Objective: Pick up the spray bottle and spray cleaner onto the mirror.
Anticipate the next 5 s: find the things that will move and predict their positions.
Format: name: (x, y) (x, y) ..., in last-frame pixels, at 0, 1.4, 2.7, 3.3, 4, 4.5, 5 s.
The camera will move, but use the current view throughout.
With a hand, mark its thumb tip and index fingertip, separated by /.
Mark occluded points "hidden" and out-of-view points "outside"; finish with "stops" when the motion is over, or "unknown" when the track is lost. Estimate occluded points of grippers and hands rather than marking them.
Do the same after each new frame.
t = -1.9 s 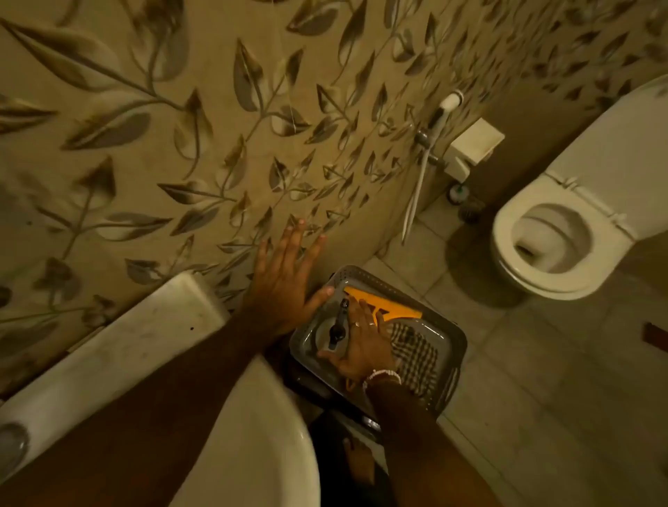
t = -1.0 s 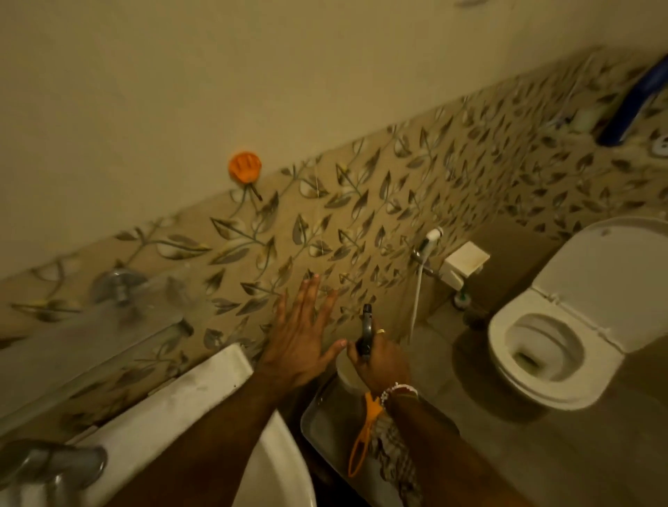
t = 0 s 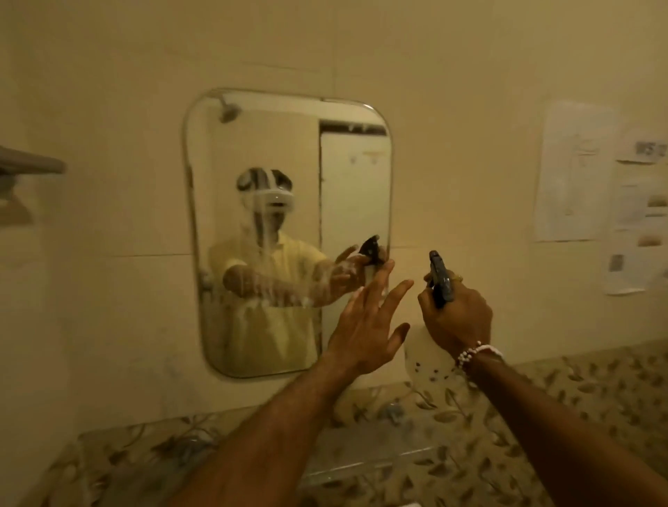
white spray bottle with black nozzle: (436, 335) (316, 253) (309, 305) (400, 321) (321, 382) (378, 381) (281, 443)
left hand: (403, 323)/(403, 276) (215, 275)/(200, 220) (220, 271)/(199, 221) (266, 265)/(243, 215) (228, 287)/(201, 238) (252, 294)/(228, 247) (203, 325)/(179, 279)
right hand: (423, 285)/(424, 277) (287, 164)/(290, 181) (270, 221)/(278, 236) (381, 243)/(385, 259) (291, 309)/(297, 316) (356, 310)/(361, 313) (256, 367)/(262, 378)

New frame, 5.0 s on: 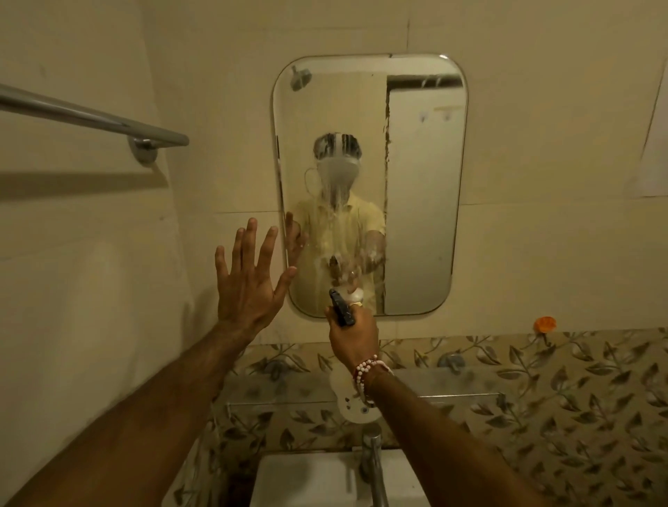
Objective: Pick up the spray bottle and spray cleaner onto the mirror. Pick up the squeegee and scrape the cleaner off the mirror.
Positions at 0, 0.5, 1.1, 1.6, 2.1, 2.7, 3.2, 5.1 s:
white spray bottle with black nozzle: (353, 366) (437, 359) (351, 394) (409, 384) (436, 394) (560, 480) outside outside
left hand: (290, 268)/(270, 230) (346, 274)/(329, 236) (294, 280)/(276, 245) (344, 285)/(328, 248) (375, 296)/(360, 258) (509, 380)/(494, 335) (593, 473)/(591, 433) outside/(561, 492)
right hand: (331, 306)/(337, 315) (427, 297)/(431, 303) (326, 334)/(332, 339) (401, 322)/(406, 327) (427, 331)/(432, 334) (547, 402)/(552, 417) (595, 484)/(622, 480) unknown

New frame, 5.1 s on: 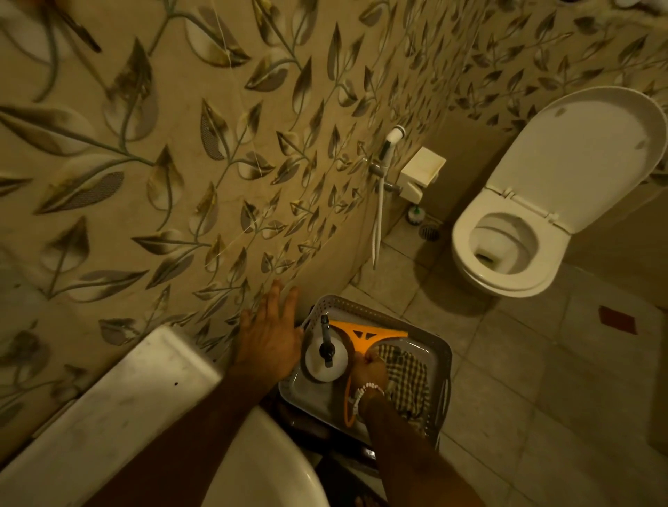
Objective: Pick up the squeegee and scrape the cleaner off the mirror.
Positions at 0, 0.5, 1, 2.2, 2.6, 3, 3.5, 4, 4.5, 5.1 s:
orange squeegee: hidden (380, 263) outside hidden hidden hidden hidden hidden hidden hidden
left hand: (302, 324)/(291, 281) (355, 254)/(320, 181) unknown

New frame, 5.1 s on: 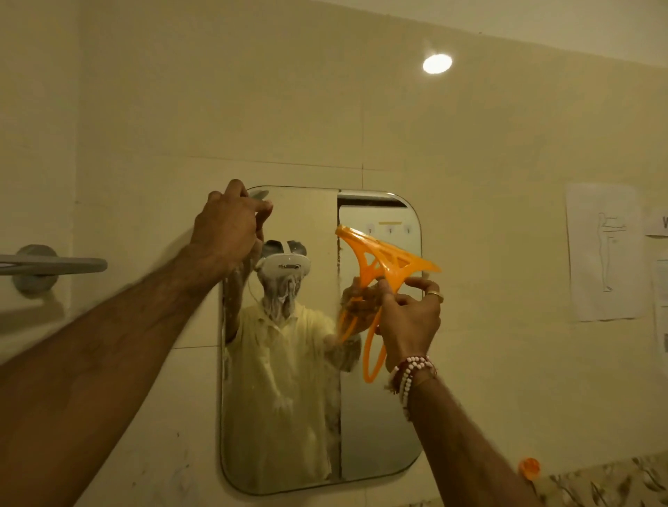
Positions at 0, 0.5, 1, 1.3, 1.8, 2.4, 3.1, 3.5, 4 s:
orange squeegee: (390, 280) (351, 281) (268, 294) (262, 340) (298, 319) (409, 308) (385, 371) (296, 382) (295, 386)
left hand: (251, 230)/(265, 202) (250, 239)/(267, 203) (242, 229)/(260, 206) (253, 227)/(259, 207) (260, 261)/(258, 234) (239, 281)/(252, 253) (232, 288)/(251, 259) (234, 290)/(253, 265) (243, 322)/(256, 294)
right hand: (383, 278)/(408, 281) (340, 281)/(326, 292) (252, 300)/(244, 322) (250, 352)/(252, 377) (297, 328)/(316, 336) (410, 318)/(427, 339) (373, 374)/(352, 400) (283, 386)/(269, 420) (292, 398)/(312, 424)

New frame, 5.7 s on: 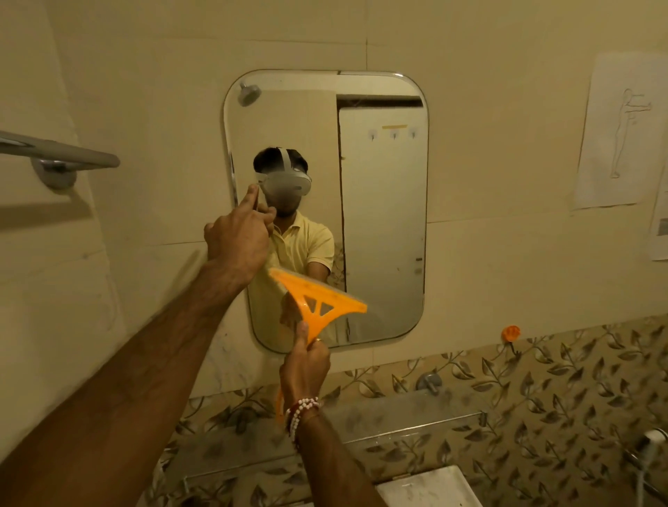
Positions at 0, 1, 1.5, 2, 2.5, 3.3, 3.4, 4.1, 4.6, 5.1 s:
orange squeegee: (314, 320) (376, 333) (451, 336) (420, 282) (425, 340) (381, 357) (398, 346) (403, 362) (456, 362) (616, 412)
left hand: (258, 231)/(269, 197) (277, 265)/(278, 238) (280, 274)/(278, 240) (274, 268)/(280, 243) (273, 272)/(279, 239) (274, 278)/(277, 238) (275, 278)/(277, 238) (279, 278)/(277, 239) (384, 313)/(369, 276) (533, 380)/(516, 339)
right hand: (304, 323)/(289, 349) (377, 345)/(402, 351) (446, 339)/(473, 356) (417, 289)/(419, 317) (419, 344)/(419, 374) (382, 363)/(382, 393) (394, 354)/(394, 385) (401, 368)/(398, 398) (452, 373)/(454, 404) (608, 433)/(593, 448)

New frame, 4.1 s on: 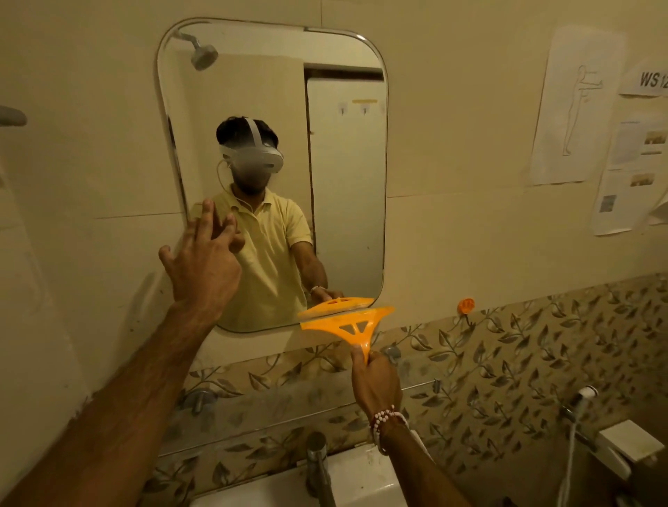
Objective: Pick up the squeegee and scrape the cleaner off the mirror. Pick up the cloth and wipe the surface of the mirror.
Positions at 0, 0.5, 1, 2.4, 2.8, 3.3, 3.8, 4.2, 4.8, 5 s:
orange squeegee: (358, 336) (408, 333) (549, 373) outside outside outside outside outside hidden hidden
checkered cloth: hidden hidden outside outside outside outside (591, 484) (502, 364) (325, 255) (298, 255)
left hand: (230, 254)/(227, 213) (341, 288)/(327, 252) (481, 348)/(467, 310) outside outside outside (577, 466)/(573, 458) (491, 354)/(489, 345) (309, 234)/(313, 231) (282, 207)/(282, 206)
right hand: (358, 342)/(355, 371) (406, 345)/(407, 374) (543, 392)/(530, 406) outside outside outside (584, 472)/(584, 453) (495, 357)/(507, 337) (327, 265)/(317, 258) (315, 235)/(306, 233)

